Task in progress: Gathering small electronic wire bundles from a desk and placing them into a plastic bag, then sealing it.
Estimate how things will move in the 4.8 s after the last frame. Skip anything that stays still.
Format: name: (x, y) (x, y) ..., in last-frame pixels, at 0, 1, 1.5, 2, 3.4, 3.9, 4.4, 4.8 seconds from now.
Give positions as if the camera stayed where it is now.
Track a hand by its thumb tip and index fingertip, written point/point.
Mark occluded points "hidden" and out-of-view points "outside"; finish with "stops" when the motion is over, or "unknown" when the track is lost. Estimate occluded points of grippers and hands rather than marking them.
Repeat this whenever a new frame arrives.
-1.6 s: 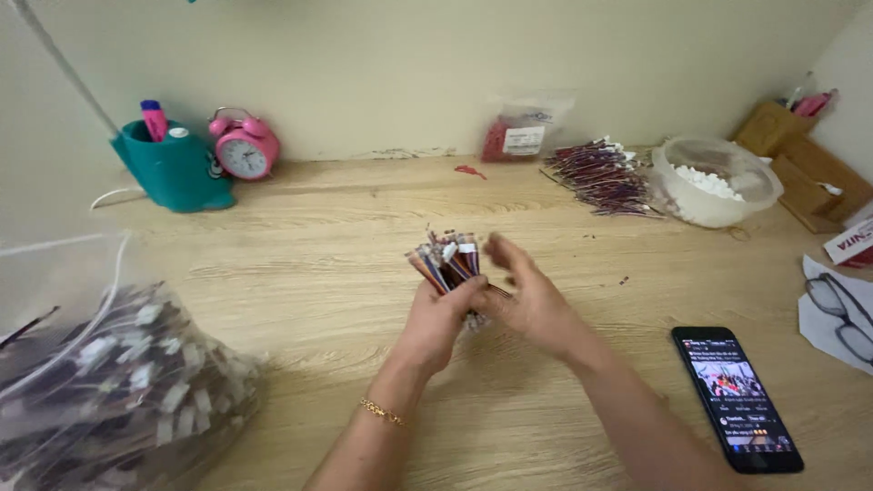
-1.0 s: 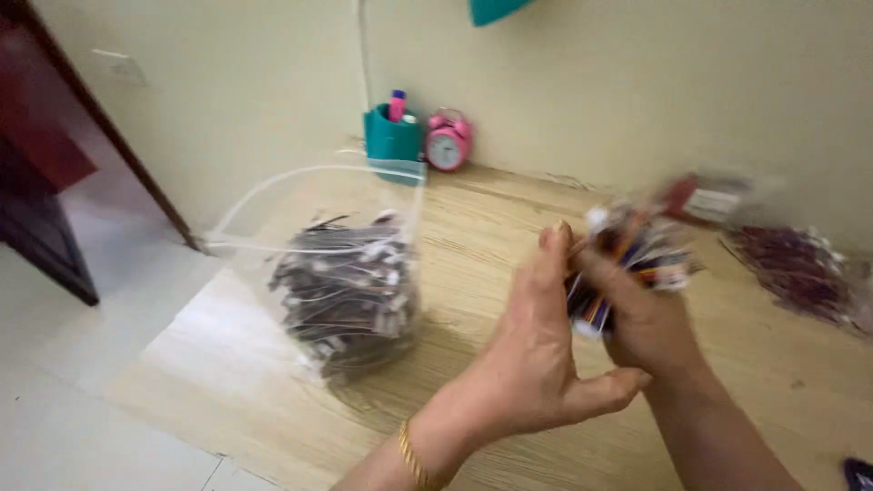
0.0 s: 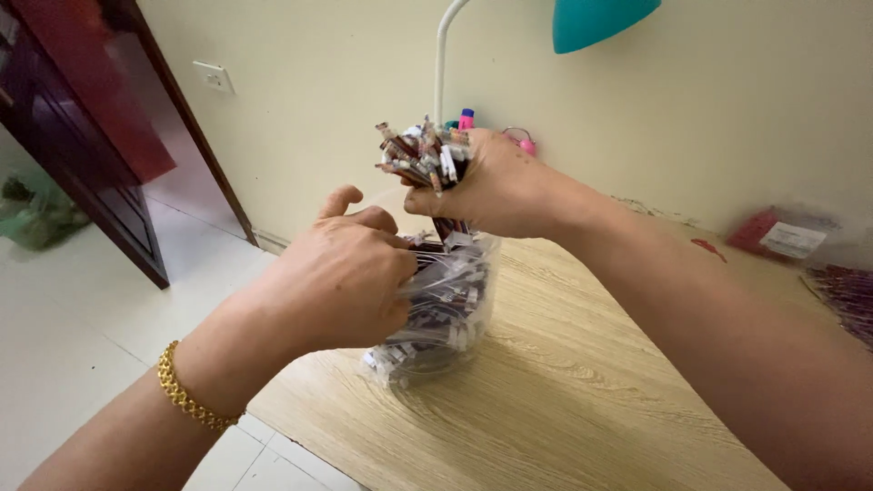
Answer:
bundle of multicolored wires: (434, 170) (416, 268) (413, 246) hidden hidden hidden hidden hidden
large clear zip bag of wires: (434, 293) (430, 294) (427, 295) (432, 294) (580, 331) (592, 328) stops
left hand: (394, 296)/(374, 297) (368, 256)/(365, 273) (370, 249)/(368, 262) (379, 245)/(371, 262) (551, 274)/(538, 276) (614, 306)/(590, 267) (622, 270)/(602, 271) (604, 275)/(594, 280)
right hand: (410, 205)/(419, 201) (394, 253)/(398, 243) (426, 251)/(402, 223) (450, 254)/(450, 264) (708, 282)/(701, 287) (653, 347)/(656, 328) (655, 318)/(660, 314) (696, 273)/(678, 254)

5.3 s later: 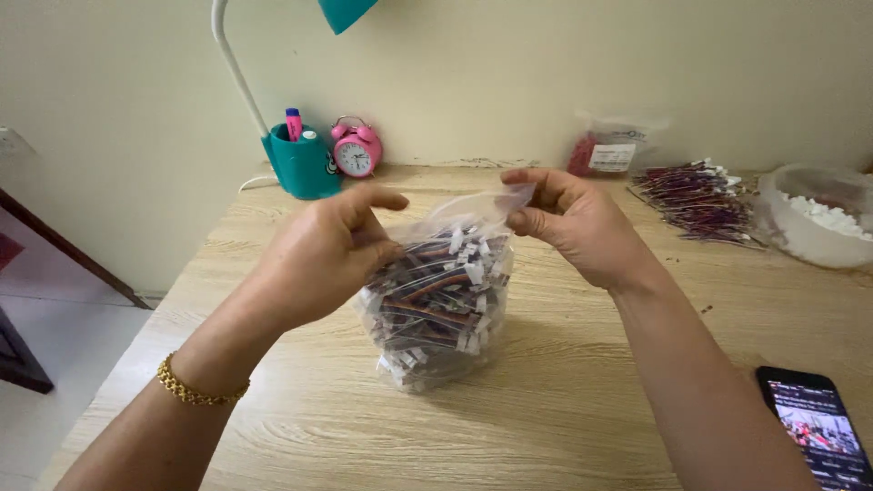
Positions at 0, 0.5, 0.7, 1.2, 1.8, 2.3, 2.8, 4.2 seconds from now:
large clear zip bag of wires: (439, 291) (443, 291) (444, 289) (449, 290) (451, 297) (461, 299) (467, 297) (478, 313)
left hand: (390, 254)/(406, 216) (393, 244)/(407, 232) (393, 242)/(405, 229) (464, 269)/(440, 171) (517, 250)/(496, 191) (495, 215)/(474, 233) (470, 220)/(476, 231) (497, 247)/(471, 233)
right hand: (504, 218)/(505, 184) (499, 202)/(504, 195) (511, 203)/(517, 194) (519, 205)/(517, 208) (527, 205)/(526, 206) (523, 211)/(520, 211) (519, 215)/(518, 218) (526, 211)/(521, 216)

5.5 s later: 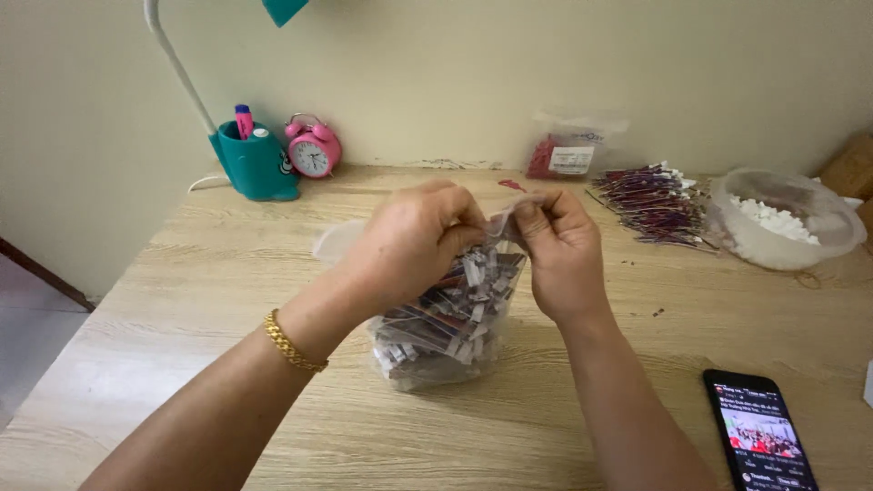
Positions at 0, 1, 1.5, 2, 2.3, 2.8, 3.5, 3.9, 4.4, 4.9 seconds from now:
large clear zip bag of wires: (443, 300) (441, 304) (438, 306) (435, 305) (436, 307) (433, 302) (430, 306) (433, 310) (423, 304) (421, 309)
left hand: (480, 234)/(472, 227) (461, 229)/(470, 213) (461, 229)/(476, 196) (435, 226)/(465, 185) (437, 226)/(463, 188) (423, 235)/(449, 194) (423, 238)/(447, 201) (416, 233)/(452, 183) (388, 257)/(408, 189) (395, 253)/(412, 187)
right hand: (525, 202)/(522, 209) (494, 222)/(521, 195) (480, 226)/(494, 193) (476, 229)/(467, 179) (475, 230)/(463, 176) (462, 235)/(461, 228) (465, 214)/(468, 227) (458, 231)/(461, 229) (446, 236)/(448, 228) (428, 241)/(433, 242)

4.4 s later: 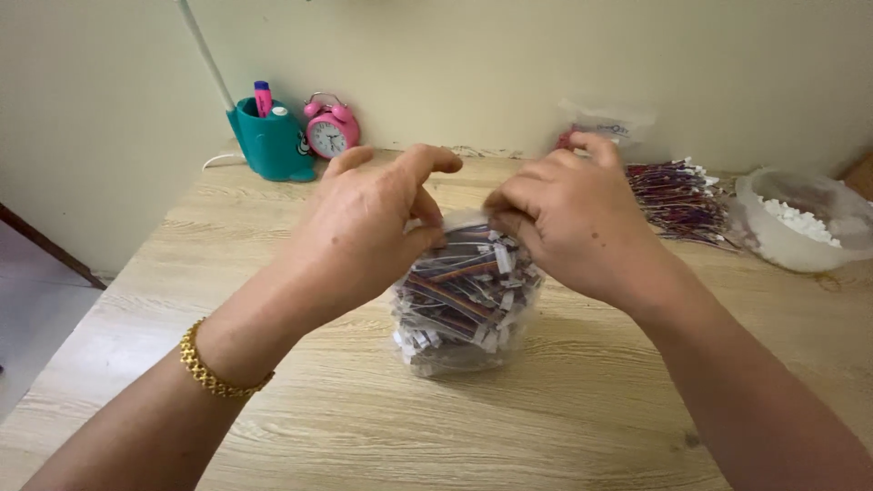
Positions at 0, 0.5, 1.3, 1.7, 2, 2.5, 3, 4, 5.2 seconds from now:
large clear zip bag of wires: (461, 284) (458, 288) (461, 289) (458, 285) (452, 290) (446, 288) (443, 290) (450, 285) (436, 292)
left hand: (429, 234)/(453, 164) (436, 230)/(457, 163) (433, 209)/(468, 174) (428, 230)/(429, 136) (408, 240)/(415, 164) (403, 223)/(421, 165) (399, 215)/(428, 173) (380, 240)/(375, 157) (354, 229)/(337, 166)
right hand: (487, 215)/(487, 208) (467, 220)/(470, 221) (469, 205)/(468, 211) (459, 214)/(464, 211) (428, 234)/(433, 218) (431, 210)/(441, 211) (440, 195)/(436, 211) (422, 228)/(425, 196) (383, 225)/(382, 203)

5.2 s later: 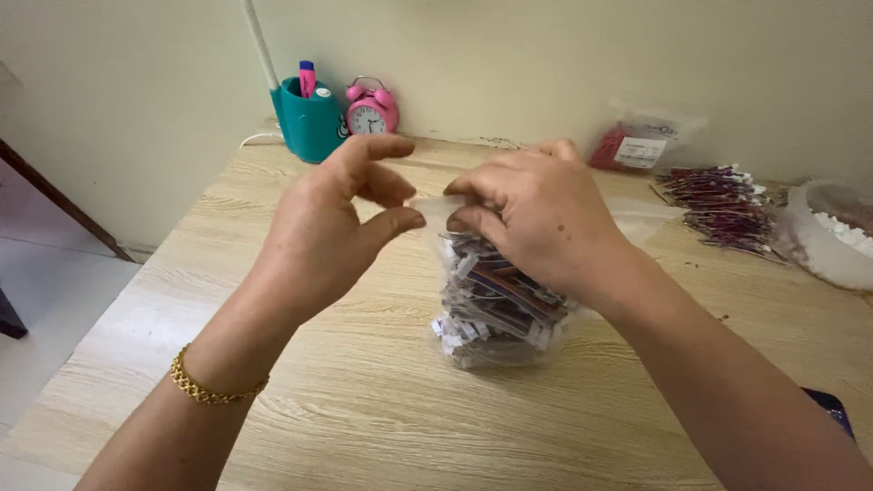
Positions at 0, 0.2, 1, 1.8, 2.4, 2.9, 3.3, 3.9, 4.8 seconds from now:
large clear zip bag of wires: (502, 286) (499, 290) (510, 288) (523, 278) (521, 275) (525, 287) (525, 286) (532, 277) (532, 266)
left hand: (424, 218)/(413, 153) (423, 215)/(414, 161) (430, 200)/(445, 156) (426, 198)/(417, 166) (423, 196)/(417, 159) (599, 217)/(617, 147) (645, 219)/(663, 173) (567, 194)/(595, 147) (460, 198)/(437, 141)
right hand: (451, 215)/(449, 193) (438, 210)/(433, 203) (453, 196)/(459, 196) (627, 208)/(657, 210) (651, 206)/(662, 216) (644, 219)/(649, 220) (647, 212)/(645, 210) (667, 199)/(661, 206) (654, 207)/(647, 203)

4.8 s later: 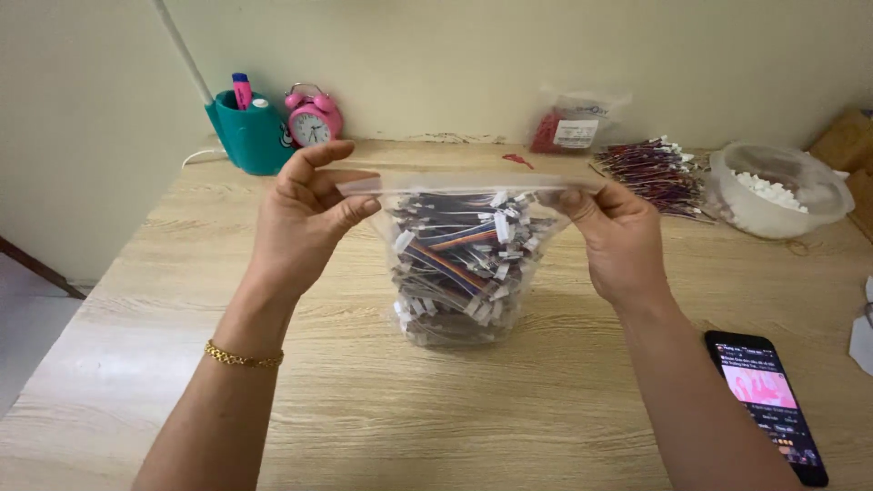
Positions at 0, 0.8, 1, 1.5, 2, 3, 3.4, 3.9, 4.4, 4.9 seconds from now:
large clear zip bag of wires: (460, 256) (448, 250) (451, 239) (483, 306) (492, 306) (496, 312) (497, 303) stops
left hand: (382, 199)/(354, 147) (381, 271)/(337, 178) (428, 300)/(393, 224) (464, 222)/(462, 213) (451, 225)/(445, 259) (454, 267)/(428, 231) (488, 273)/(450, 267) (486, 306)/(473, 283) (482, 284)/(464, 272) (487, 304)/(429, 261)
right hand: (563, 188)/(558, 185) (519, 251)/(524, 188) (481, 289)/(480, 229) (531, 336)/(496, 331) (551, 345)/(516, 325) (532, 258)/(551, 242) (546, 273)/(543, 278) (532, 281)/(509, 286) (510, 289)/(517, 263) (524, 275)/(561, 270)

